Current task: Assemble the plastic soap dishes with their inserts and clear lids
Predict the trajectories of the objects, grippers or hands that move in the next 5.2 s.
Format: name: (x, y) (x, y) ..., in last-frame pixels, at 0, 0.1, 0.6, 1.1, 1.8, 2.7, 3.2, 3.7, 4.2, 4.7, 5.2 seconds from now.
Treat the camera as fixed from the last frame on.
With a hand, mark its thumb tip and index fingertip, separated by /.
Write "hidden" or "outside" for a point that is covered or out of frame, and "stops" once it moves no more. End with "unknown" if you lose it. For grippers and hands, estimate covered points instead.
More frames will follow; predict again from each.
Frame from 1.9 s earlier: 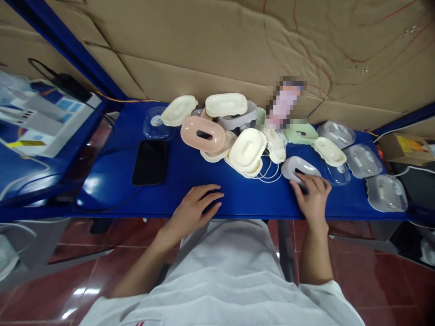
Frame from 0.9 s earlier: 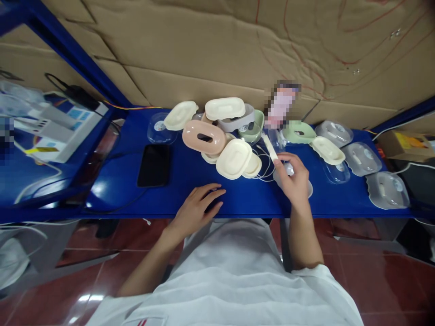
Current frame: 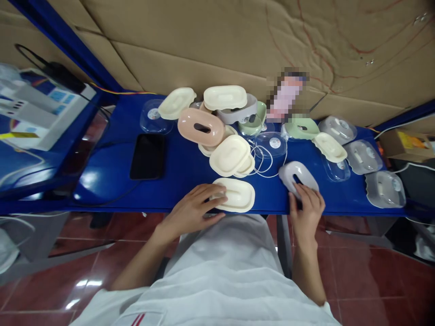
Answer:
gray soap dish shell: (298, 178) (311, 182) (230, 195) (232, 194) (232, 191) (234, 200) (364, 167) (353, 171) (345, 175) (350, 181) (350, 181)
clear plastic lid: (271, 146) (271, 146) (271, 146) (271, 146) (245, 187) (236, 199) (367, 167) (355, 172) (346, 175) (352, 181) (352, 181)
cream soap dish insert: (230, 155) (230, 155) (230, 155) (230, 155) (230, 155) (230, 155) (230, 155) (230, 155) (230, 155) (231, 153) (216, 184)
left hand: (223, 211)/(228, 201) (222, 210)/(228, 197) (223, 214)/(229, 203) (219, 211)/(231, 201) (225, 209)/(222, 176) (223, 214)/(227, 187) (222, 207)/(229, 191) (223, 206)/(228, 195) (221, 203)/(228, 192) (214, 196)/(219, 178) (190, 153)/(207, 142)
right hand: (292, 196)/(297, 185) (297, 201)/(304, 191) (236, 215)/(225, 209) (277, 167)/(276, 149) (252, 201)/(256, 180) (240, 218)/(238, 195) (342, 181)/(379, 171) unknown

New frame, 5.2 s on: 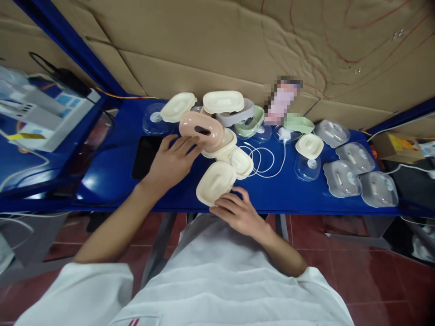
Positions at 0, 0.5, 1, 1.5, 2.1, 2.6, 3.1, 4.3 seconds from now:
cream soap dish insert: (215, 183) (211, 192) (218, 200) (224, 186) (222, 185) (223, 185) (223, 185) hidden
pink soap dish shell: (201, 129) (197, 155) (208, 187) (224, 186) (222, 186) (222, 185) (223, 184) (226, 183)
clear plastic lid: (158, 120) (158, 120) (158, 120) (158, 120) (158, 120) (147, 113) (132, 107) (225, 181)
left hand: (191, 153)/(207, 143) (194, 181)/(205, 169) (208, 204)/(217, 196) (217, 205)/(220, 194) (176, 151)/(172, 133) (172, 128)/(152, 107) (158, 121)/(127, 98) (219, 199)/(232, 179)
right hand: (219, 211)/(210, 210) (237, 201)/(227, 191) (230, 197)/(222, 190) (236, 202)/(232, 197) (233, 202)/(227, 194) (234, 202)/(227, 193) (234, 202)/(227, 194) (233, 201)/(238, 177)

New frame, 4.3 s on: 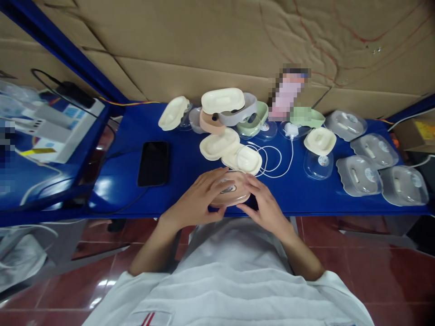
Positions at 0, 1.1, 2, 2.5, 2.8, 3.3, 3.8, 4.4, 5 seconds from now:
pink soap dish shell: (229, 189) (230, 185) (252, 187) (361, 142) (349, 140) (330, 138) (334, 140) stops
clear plastic lid: (228, 187) (230, 183) (256, 186) (365, 140) (352, 138) (332, 135) (336, 138) stops
cream soap dish insert: (319, 140) (319, 140) (319, 140) (319, 140) (319, 140) (319, 140) (300, 170) (230, 203) (243, 206)
gray soap dish shell: (240, 112) (240, 112) (240, 112) (240, 112) (240, 112) (240, 112) (240, 112) (240, 112) (251, 113)
left hand: (224, 205)/(235, 183) (233, 199)/(237, 185) (234, 207)/(232, 173) (231, 197)/(236, 174) (231, 197)/(238, 175) (231, 196)/(240, 179) (231, 194)/(239, 181) (213, 121)/(215, 115) (243, 125)/(244, 118)
right hand: (239, 206)/(241, 181) (301, 173)/(314, 160) (261, 206)/(263, 187) (351, 145)/(368, 134) unknown

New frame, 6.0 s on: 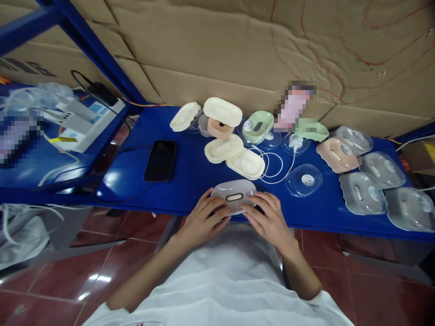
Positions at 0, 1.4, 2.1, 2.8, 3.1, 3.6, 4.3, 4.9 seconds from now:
gray soap dish shell: (233, 197) (238, 200) (236, 204) (379, 147) (367, 140) (370, 143) stops
clear plastic lid: (304, 180) (250, 204) (237, 201) (382, 145) (370, 138) (373, 142) stops
cream soap dish insert: (224, 149) (224, 149) (224, 149) (224, 149) (224, 149) (231, 146) (239, 157) (217, 193)
left hand: (226, 214)/(231, 212) (225, 213)/(225, 188) (224, 215)/(227, 187) (219, 205)/(219, 181) (218, 203)/(221, 184) (227, 161)/(230, 152) (234, 172)/(241, 169) (222, 143)/(228, 132)
right hand: (247, 213)/(240, 207) (254, 221)/(258, 199) (239, 222)/(233, 208) (362, 152)/(394, 142) (353, 150)/(379, 136) (237, 180)/(236, 171) (248, 171)/(246, 163) (227, 207)/(223, 197)

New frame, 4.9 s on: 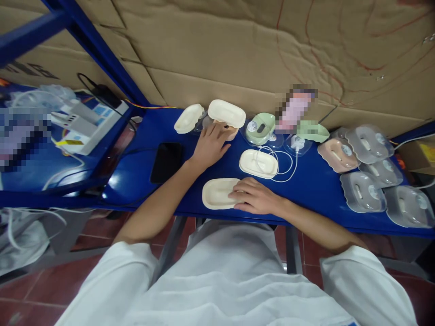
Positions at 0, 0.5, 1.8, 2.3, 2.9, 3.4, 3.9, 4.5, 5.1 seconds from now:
cream soap dish insert: (223, 193) (228, 190) (227, 183) (229, 183) (229, 183) (229, 183) (229, 183) hidden hidden
pink soap dish shell: (225, 132) (239, 136) (226, 184) (229, 183) (229, 183) (229, 183) (226, 184) stops
clear plastic lid: (257, 129) (257, 129) (257, 129) (257, 129) (260, 128) (237, 174) (228, 178) (224, 182) (225, 180)
cream scalloped insert: (189, 119) (189, 119) (189, 119) (189, 114) (176, 115) (183, 117) (183, 119) stops
left hand: (227, 144)/(232, 133) (231, 148)/(229, 135) (208, 169)/(210, 164) (200, 134)/(196, 115) (194, 133)/(189, 118) (198, 133)/(197, 119) (200, 132)/(191, 115) (216, 203)/(219, 181) (216, 200)/(222, 182)
right hand: (233, 207)/(229, 197) (240, 191)/(236, 186) (235, 199)/(229, 189) (256, 166)/(251, 156) (254, 140)/(260, 124) (250, 194)/(243, 172) (247, 190)/(233, 177) (238, 201)/(226, 187) (239, 199)/(229, 184)

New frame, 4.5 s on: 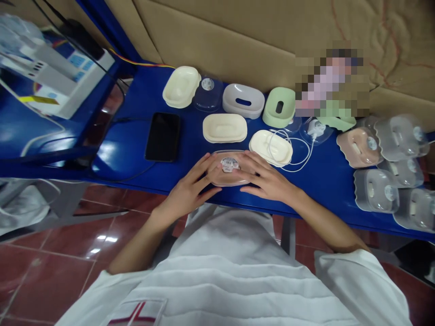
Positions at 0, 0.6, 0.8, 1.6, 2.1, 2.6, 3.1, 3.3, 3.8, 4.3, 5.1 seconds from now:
cream soap dish insert: (271, 148) (271, 148) (271, 148) (271, 148) (271, 148) (271, 148) (268, 150) (270, 150) (261, 153) (258, 155) (258, 150)
pink soap dish shell: (230, 169) (231, 167) (230, 166) (307, 145) (426, 188) (424, 183) stops
clear plastic lid: (230, 167) (231, 165) (230, 163) (311, 143) (432, 187) (430, 181) stops
green soap dish shell: (279, 107) (279, 107) (279, 107) (279, 107) (279, 107) (279, 107) (279, 107) (279, 107) (279, 107) (280, 116) (257, 148)
white charging cable: (291, 150) (291, 150) (291, 150) (291, 150) (291, 150) (291, 150) (293, 140) (288, 145) (291, 153) (288, 161) (288, 161)
left hand: (219, 188)/(225, 165) (218, 185)/(228, 167) (218, 184)/(227, 165) (218, 184)/(223, 163) (214, 182)/(221, 177) (217, 174)/(225, 168) (256, 155)/(260, 147) (253, 162)/(257, 154) (246, 161)/(247, 156) (240, 160)/(251, 149) (243, 156)/(250, 150)
right hand: (243, 188)/(230, 172) (243, 186)/(234, 168) (242, 184)/(234, 166) (301, 173)/(325, 149) (396, 198)/outside (396, 196)/outside (269, 152)/(267, 146) (279, 146)/(277, 146) (289, 138)/(287, 138) (275, 139)/(274, 125) (257, 167)/(252, 150)

